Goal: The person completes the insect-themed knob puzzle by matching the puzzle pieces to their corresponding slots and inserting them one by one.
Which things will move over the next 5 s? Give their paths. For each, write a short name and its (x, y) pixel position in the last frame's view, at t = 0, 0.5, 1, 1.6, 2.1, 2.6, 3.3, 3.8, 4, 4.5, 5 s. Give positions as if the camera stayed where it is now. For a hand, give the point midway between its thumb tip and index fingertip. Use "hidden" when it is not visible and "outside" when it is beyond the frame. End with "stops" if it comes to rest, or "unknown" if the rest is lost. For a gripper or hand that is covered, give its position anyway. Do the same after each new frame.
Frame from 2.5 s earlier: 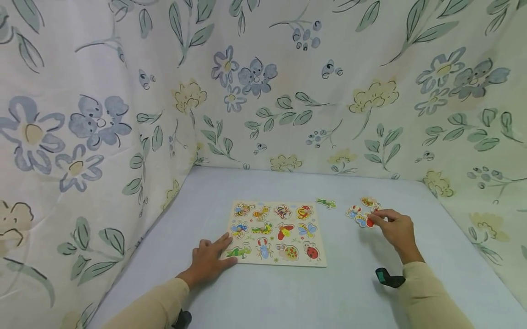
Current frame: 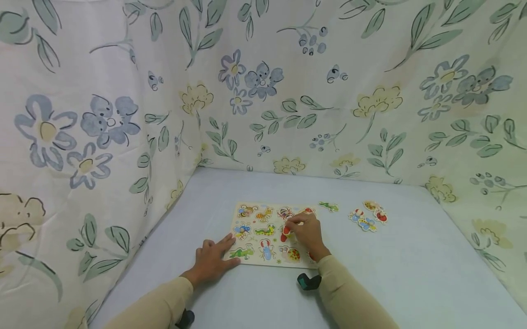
right hand: (286, 224) (283, 229) (283, 230) (292, 227) (308, 222) (334, 215) (367, 213) (374, 219) stops

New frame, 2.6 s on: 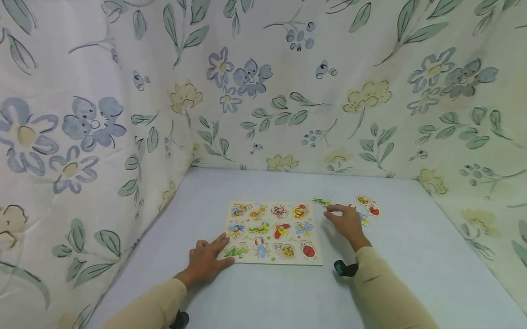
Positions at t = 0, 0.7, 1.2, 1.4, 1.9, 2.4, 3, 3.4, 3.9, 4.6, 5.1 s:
blue and yellow butterfly puzzle piece: (363, 218) (363, 218) (363, 218) (363, 218) (360, 218) (356, 215) (345, 210) (333, 207) (319, 207) (305, 217) (301, 226)
right hand: (326, 211) (360, 208) (366, 214) (366, 215) (365, 216) (362, 214) (351, 209) (337, 208) (323, 207) (307, 216) (304, 223)

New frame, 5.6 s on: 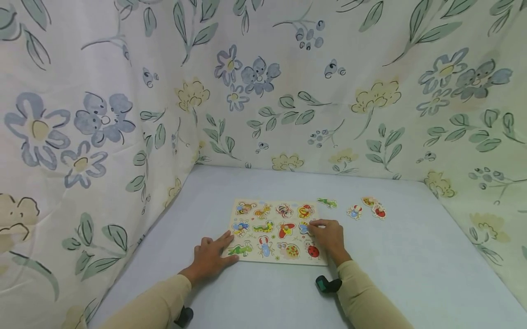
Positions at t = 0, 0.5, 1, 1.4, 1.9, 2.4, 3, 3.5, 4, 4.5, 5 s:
right hand: (309, 227) (308, 229) (313, 223) (320, 211) (335, 207) (343, 208) (343, 201) (334, 198) (330, 198) stops

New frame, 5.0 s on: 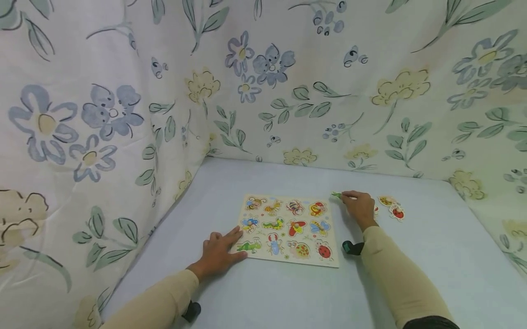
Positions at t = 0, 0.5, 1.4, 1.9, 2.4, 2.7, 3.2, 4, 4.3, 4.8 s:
green grasshopper puzzle piece: (339, 196) (336, 199) (307, 210) (282, 219) (266, 228) (257, 233) (246, 243) stops
right hand: (344, 195) (341, 199) (312, 210) (288, 219) (268, 229) (259, 234) (249, 241) (244, 246) (243, 247) (256, 236)

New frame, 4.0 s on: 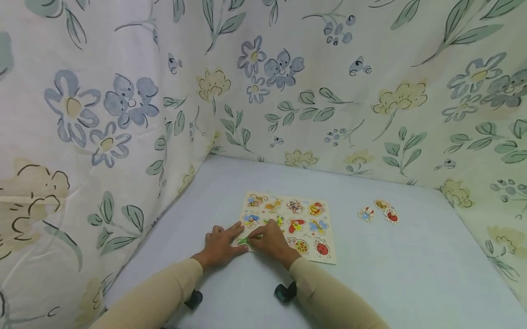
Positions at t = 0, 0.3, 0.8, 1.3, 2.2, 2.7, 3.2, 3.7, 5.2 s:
blue stag beetle puzzle piece with red pincers: (366, 214) (366, 214) (366, 214) (366, 214) (366, 214) (366, 214) (367, 213) (366, 212) (334, 215)
right hand: (247, 240) (246, 241) (260, 231) (292, 215) (356, 201) (369, 206) (371, 211) (372, 210) (336, 214)

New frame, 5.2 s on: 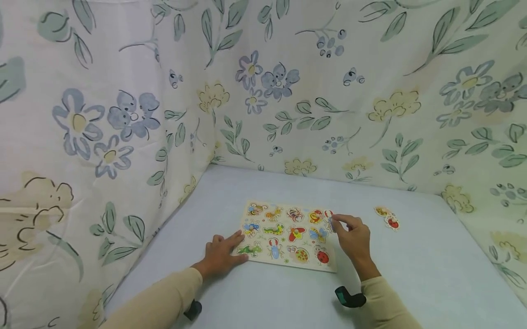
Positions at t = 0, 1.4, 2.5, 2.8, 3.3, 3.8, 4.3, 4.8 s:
blue stag beetle puzzle piece with red pincers: (332, 221) (279, 239) (273, 248) stops
right hand: (334, 220) (280, 236) (273, 247) (272, 247) (274, 246) (296, 233) (338, 213) (362, 209)

